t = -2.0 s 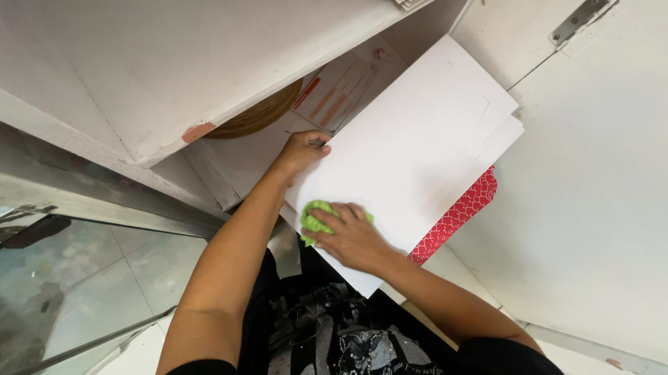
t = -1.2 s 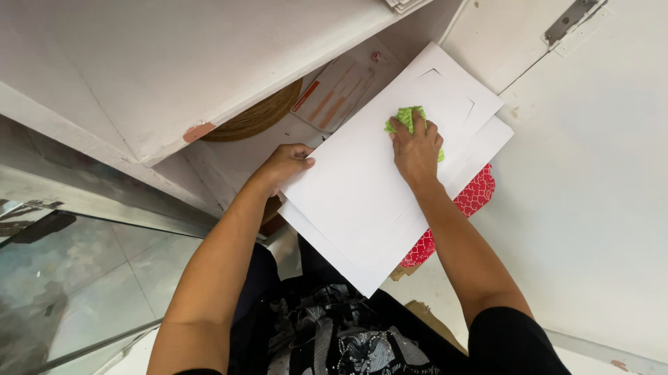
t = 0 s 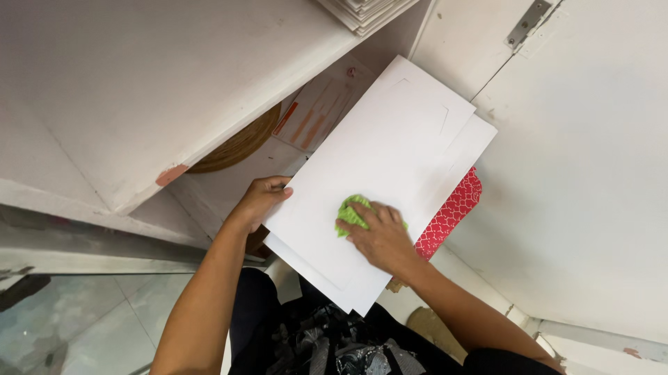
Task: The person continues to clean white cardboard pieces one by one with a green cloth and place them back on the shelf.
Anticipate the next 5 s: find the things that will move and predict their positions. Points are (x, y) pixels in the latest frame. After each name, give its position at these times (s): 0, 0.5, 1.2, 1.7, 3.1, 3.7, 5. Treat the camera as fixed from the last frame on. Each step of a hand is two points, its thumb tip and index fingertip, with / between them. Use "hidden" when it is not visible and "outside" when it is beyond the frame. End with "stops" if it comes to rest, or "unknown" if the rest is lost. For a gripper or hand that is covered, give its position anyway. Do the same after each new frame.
green cloth: (358, 215) (419, 136) (446, 106) (377, 128) (402, 87) (347, 134) (304, 247)
left hand: (292, 189)/(294, 181) (291, 187)/(294, 181) (289, 186)/(290, 180) (289, 186)/(291, 180) (289, 187)/(291, 181) (283, 177)/(288, 183) (300, 196)/(300, 186)
right hand: (348, 238)/(337, 222) (405, 149)/(403, 134) (427, 107)/(430, 99) (363, 141)/(361, 127) (386, 92)/(385, 87) (332, 148)/(331, 138) (302, 272)/(291, 265)

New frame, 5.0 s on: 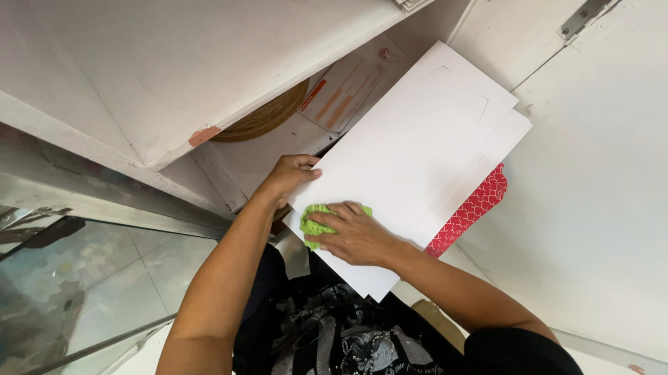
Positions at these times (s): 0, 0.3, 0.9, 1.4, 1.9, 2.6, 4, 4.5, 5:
green cloth: (323, 223) (342, 211) (420, 117) (398, 141) (343, 222) (439, 134) (448, 80) (428, 73) (384, 129)
white cardboard sheet with slits: (398, 165) (403, 159) (396, 164) (398, 168) (398, 169) (392, 160) (382, 165) (378, 161) (385, 169)
left hand: (322, 173)/(322, 163) (324, 170)/(324, 159) (320, 168)/(320, 159) (319, 168)/(320, 160) (317, 171)/(317, 161) (313, 166)/(314, 158) stops
right hand: (319, 247)/(309, 239) (336, 235)/(326, 225) (407, 132)/(402, 116) (384, 159)/(381, 142) (336, 246)/(323, 236) (425, 150)/(420, 136) (429, 83)/(433, 75) (411, 80)/(413, 73) (373, 148)/(365, 134)

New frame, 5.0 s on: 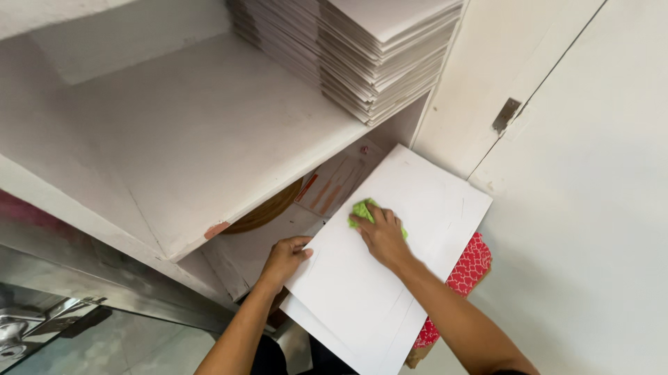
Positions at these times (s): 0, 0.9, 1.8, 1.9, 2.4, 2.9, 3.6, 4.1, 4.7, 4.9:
green cloth: (368, 214) (483, 236) hidden hidden hidden (455, 132) (467, 74) (444, 40) (440, 42) (444, 48)
white cardboard sheet with slits: (374, 248) (400, 218) (407, 167) (392, 169) (355, 119) (349, 49) (371, 1) outside stops
left hand: (309, 250)/(310, 240) (302, 248)/(302, 231) (295, 253)/(295, 227) (286, 249)/(285, 223) (268, 192)/(259, 166) (288, 98)/(276, 82) (332, 31)/(302, 13) (345, 9)/outside (347, 11)/outside (353, 32)/(325, 7)
right hand: (360, 231)/(353, 219) (504, 219)/(490, 205) (438, 193)/(439, 196) (436, 194)/(439, 197) (388, 151)/(410, 154) (493, 87)/(443, 85) (513, 46)/(475, 40) (479, 9)/(451, 11) (472, 6)/(451, 10) (475, 15)/(450, 17)

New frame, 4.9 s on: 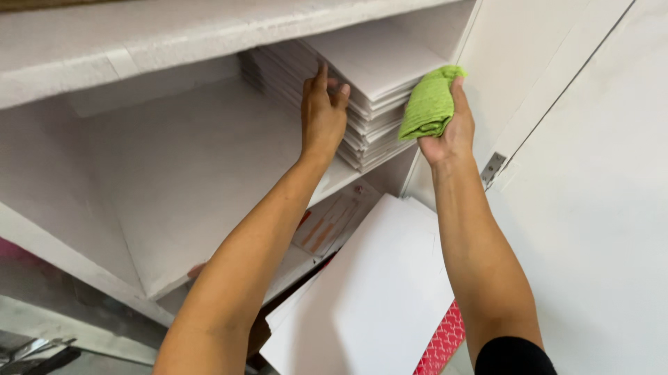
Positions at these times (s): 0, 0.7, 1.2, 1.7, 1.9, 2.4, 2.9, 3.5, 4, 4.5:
green cloth: (430, 104) (391, 244) (365, 270) (367, 268) (371, 267) (357, 272) (327, 294) (339, 294) (369, 320) (388, 338)
white cardboard sheet with slits: (374, 294) (374, 294) (374, 294) (365, 300) (366, 299) (363, 288) (361, 278) (360, 274) (394, 259) (426, 259)
left hand: (346, 87)/(322, 63) (327, 269)/(330, 255) (295, 306)/(298, 299) (301, 310)/(298, 302) (302, 318)/(301, 302) (294, 298)/(298, 289) (295, 289)/(297, 280) (304, 303)/(309, 274) (327, 330)/(335, 310) (301, 352)/(344, 325)
right hand: (457, 78)/(436, 78) (392, 230)/(388, 221) (359, 282)/(352, 266) (358, 280)/(354, 264) (360, 279)/(356, 263) (347, 288)/(343, 269) (318, 314)/(311, 294) (331, 310)/(325, 290) (353, 331)/(348, 318) (372, 345)/(367, 335)

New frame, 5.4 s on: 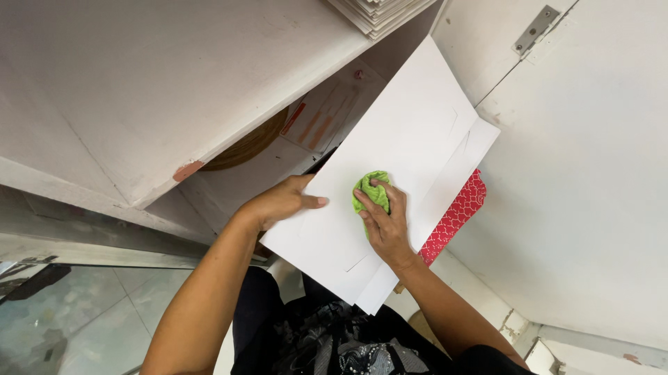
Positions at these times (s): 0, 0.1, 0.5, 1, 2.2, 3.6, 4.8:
green cloth: (372, 193) (384, 192) (453, 220) (445, 225) (361, 185) (370, 152) (421, 91)
white cardboard sheet with slits: (377, 175) (376, 168) (409, 151) (400, 175) (381, 186) stops
left hand: (330, 203)/(335, 186) (326, 198)/(332, 183) (311, 205)/(317, 189) (322, 189)/(317, 163) (309, 196)/(311, 163) (323, 200)/(325, 167) (325, 197)/(325, 171)
right hand: (363, 209)/(357, 190) (374, 208)/(371, 188) (486, 188)/(461, 164) (454, 181)/(438, 170) (349, 204)/(340, 190) (366, 171)/(353, 154) (408, 98)/(408, 91)

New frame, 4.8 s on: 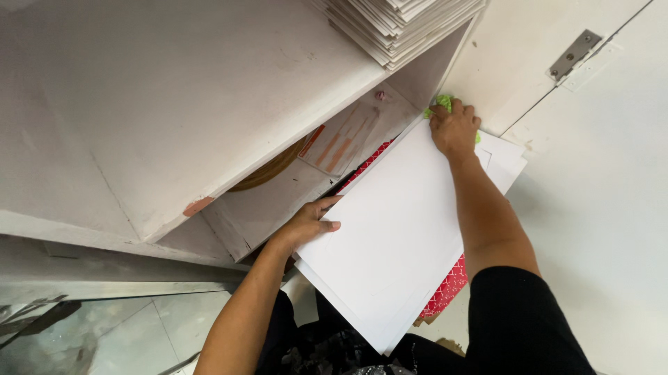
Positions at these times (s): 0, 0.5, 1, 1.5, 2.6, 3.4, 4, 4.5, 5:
green cloth: (447, 112) (416, 145) (370, 233) (459, 151) (325, 241) (362, 266) (448, 171) (434, 181) (368, 260)
white cardboard sheet with slits: (401, 219) (400, 223) (406, 221) (396, 219) (400, 211) stops
left hand: (341, 225)/(342, 196) (340, 228)/(342, 199) (341, 229)/(342, 199) (333, 221)/(335, 195) (315, 194)/(328, 201) (331, 217)/(336, 201) stops
right hand: (433, 120)/(433, 111) (404, 155)/(401, 142) (361, 255)/(349, 239) (445, 159)/(444, 144) (314, 263)/(307, 243) (356, 291)/(344, 276) (437, 182)/(432, 167) (424, 194)/(419, 178) (356, 286)/(349, 268)

